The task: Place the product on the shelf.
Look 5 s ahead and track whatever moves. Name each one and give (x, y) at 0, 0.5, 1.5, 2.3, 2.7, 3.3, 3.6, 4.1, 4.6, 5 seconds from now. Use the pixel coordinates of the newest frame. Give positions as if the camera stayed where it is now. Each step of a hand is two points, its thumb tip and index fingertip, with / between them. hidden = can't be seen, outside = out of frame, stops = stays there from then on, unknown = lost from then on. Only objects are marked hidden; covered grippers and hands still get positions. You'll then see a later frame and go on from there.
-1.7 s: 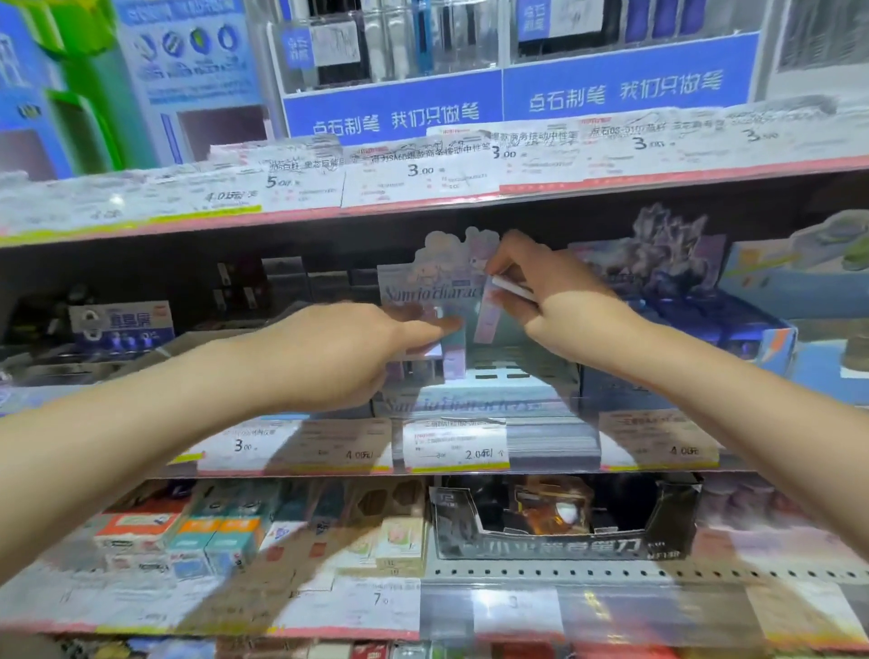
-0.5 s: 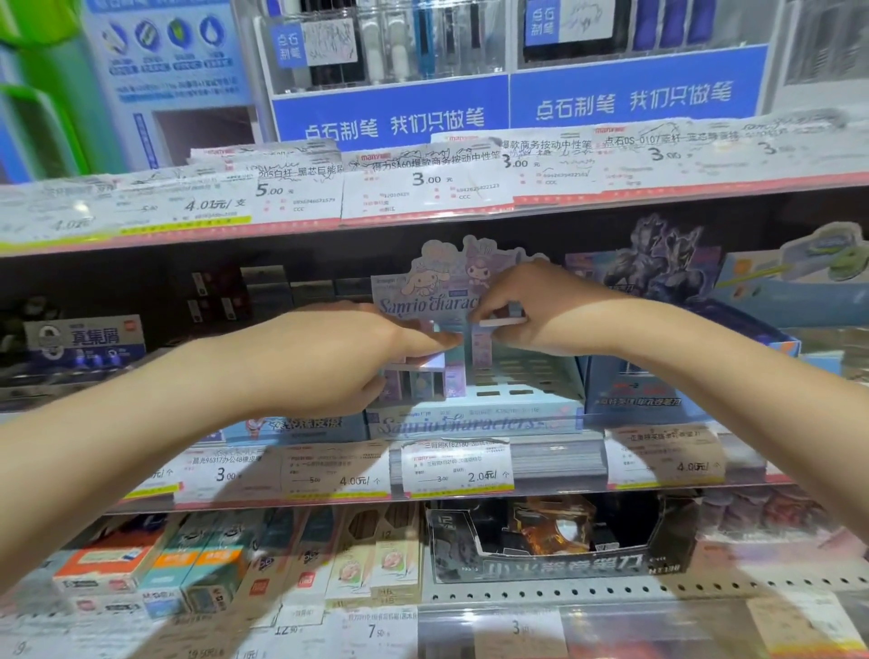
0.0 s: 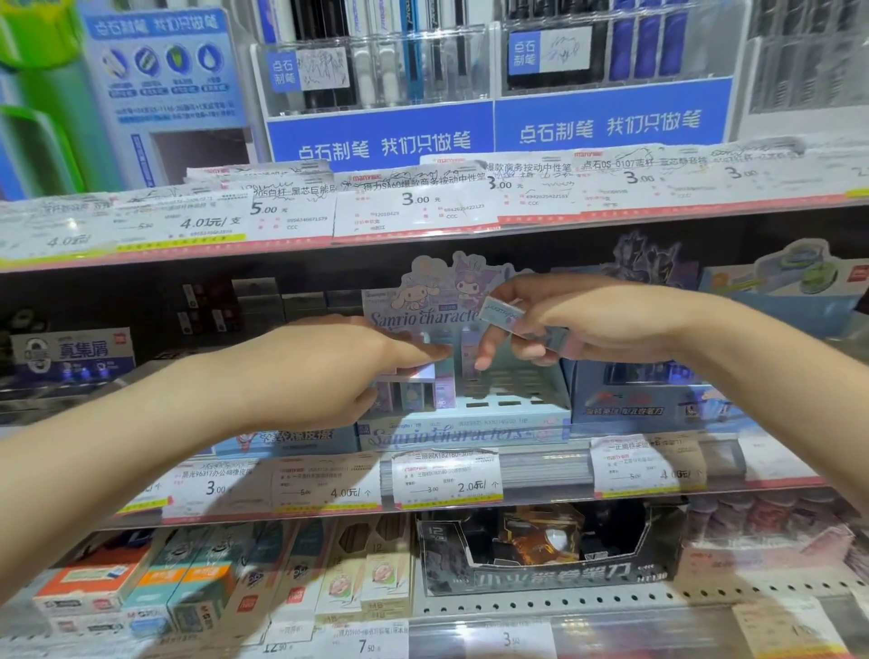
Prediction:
light blue stick eraser: (520, 323) (502, 339) (471, 360) hidden hidden hidden hidden hidden hidden hidden
purple and blue stick eraser: hidden hidden hidden (464, 356) (469, 331) (474, 362) (473, 364) stops
purple and blue stick eraser: hidden hidden hidden hidden hidden hidden hidden hidden (385, 425) (433, 346)
purple and blue stick eraser: hidden hidden hidden (395, 368) (398, 356) (405, 362) (408, 366) (413, 371) (400, 363) (389, 355)
blue stick eraser with pink tip: hidden hidden hidden (385, 360) (390, 348) (397, 348) (400, 348) (406, 348) (390, 349) (376, 351)
left hand: (375, 370)/(458, 338) (374, 364)/(460, 335) (381, 367)/(463, 337) (448, 387)/(442, 407) (451, 361)/(444, 385) (380, 355)/(460, 319) (385, 359)/(464, 327) (460, 407)/(423, 395) (477, 391)/(460, 409) (457, 372)/(419, 389)
right hand: (508, 334)/(475, 327) (486, 350)/(484, 331) (496, 321)/(456, 336) (483, 330)/(473, 319) (465, 328)/(473, 279) (473, 349)/(464, 337) (492, 338)/(462, 345) (417, 357)/(421, 348) (434, 362)/(419, 350) (459, 326)/(442, 308)

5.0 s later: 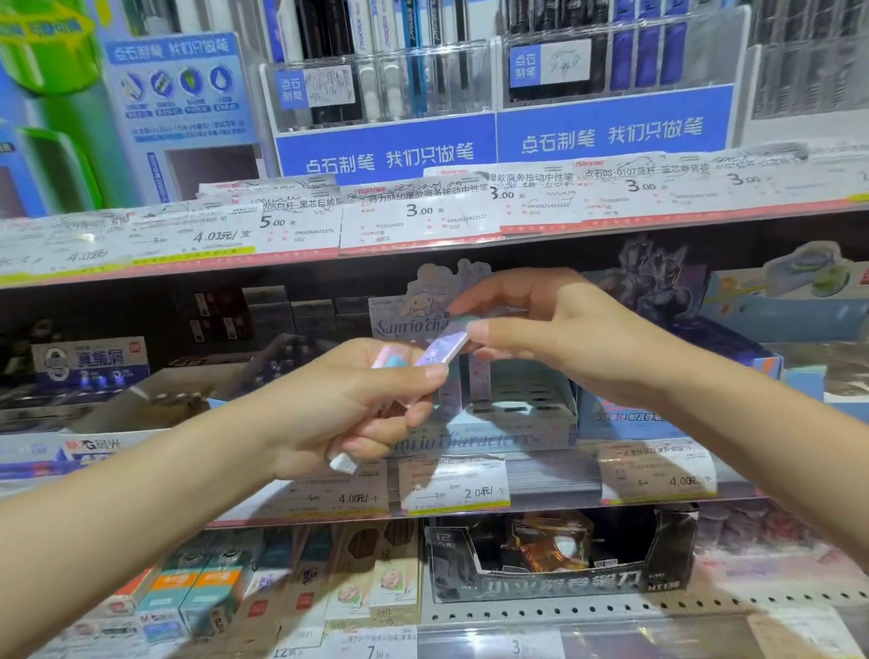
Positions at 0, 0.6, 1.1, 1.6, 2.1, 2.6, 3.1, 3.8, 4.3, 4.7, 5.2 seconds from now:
purple and blue stick eraser: (439, 353) (488, 354) (479, 376) (480, 381) hidden hidden hidden hidden hidden hidden hidden
purple and blue stick eraser: (395, 363) hidden hidden (419, 367) (408, 437) (427, 412) (484, 335) (481, 381) stops
blue stick eraser with pink tip: (382, 359) hidden hidden (410, 358) (409, 406) (415, 405) (407, 336) (413, 352) (418, 365) (461, 358) (514, 366)
left hand: (462, 379)/(425, 396) (398, 370)/(461, 326) (391, 381)/(467, 349) (444, 407)/(465, 399) (442, 403)/(471, 390) (457, 400)/(483, 407) (426, 348)/(449, 333) (373, 374)/(458, 340) (449, 377)/(446, 266) (508, 387)/(485, 264) (417, 428)/(496, 359)
right hand: (463, 333)/(447, 316) (478, 334)/(482, 312) (468, 346)/(471, 364) (440, 334)/(432, 328) (444, 373)/(436, 353) (426, 350)/(440, 354) (487, 300)/(471, 285) (468, 372)/(473, 361) (442, 342)/(443, 332) (465, 339)/(468, 328) (505, 337)/(503, 325)

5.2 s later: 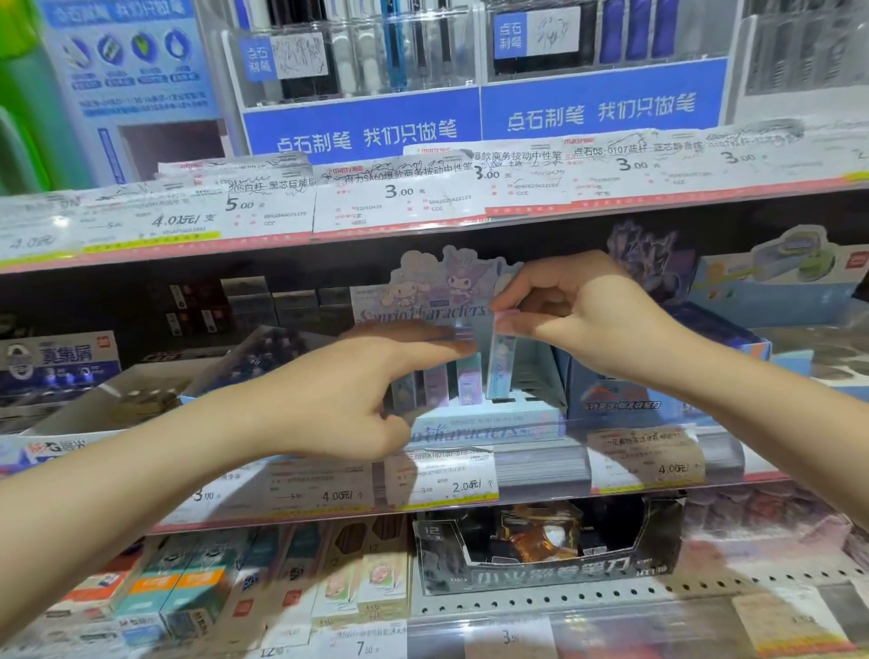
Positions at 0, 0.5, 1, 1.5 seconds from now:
blue stick eraser with pink tip: (501, 356) (505, 364) (502, 372) (514, 375)
left hand: (401, 423)/(484, 349) (390, 419)/(491, 348) (397, 417)/(488, 353) (438, 379)/(435, 375)
right hand: (492, 327)/(490, 314) (501, 343)/(495, 341) (518, 356)/(482, 354) (623, 372)/(614, 358)

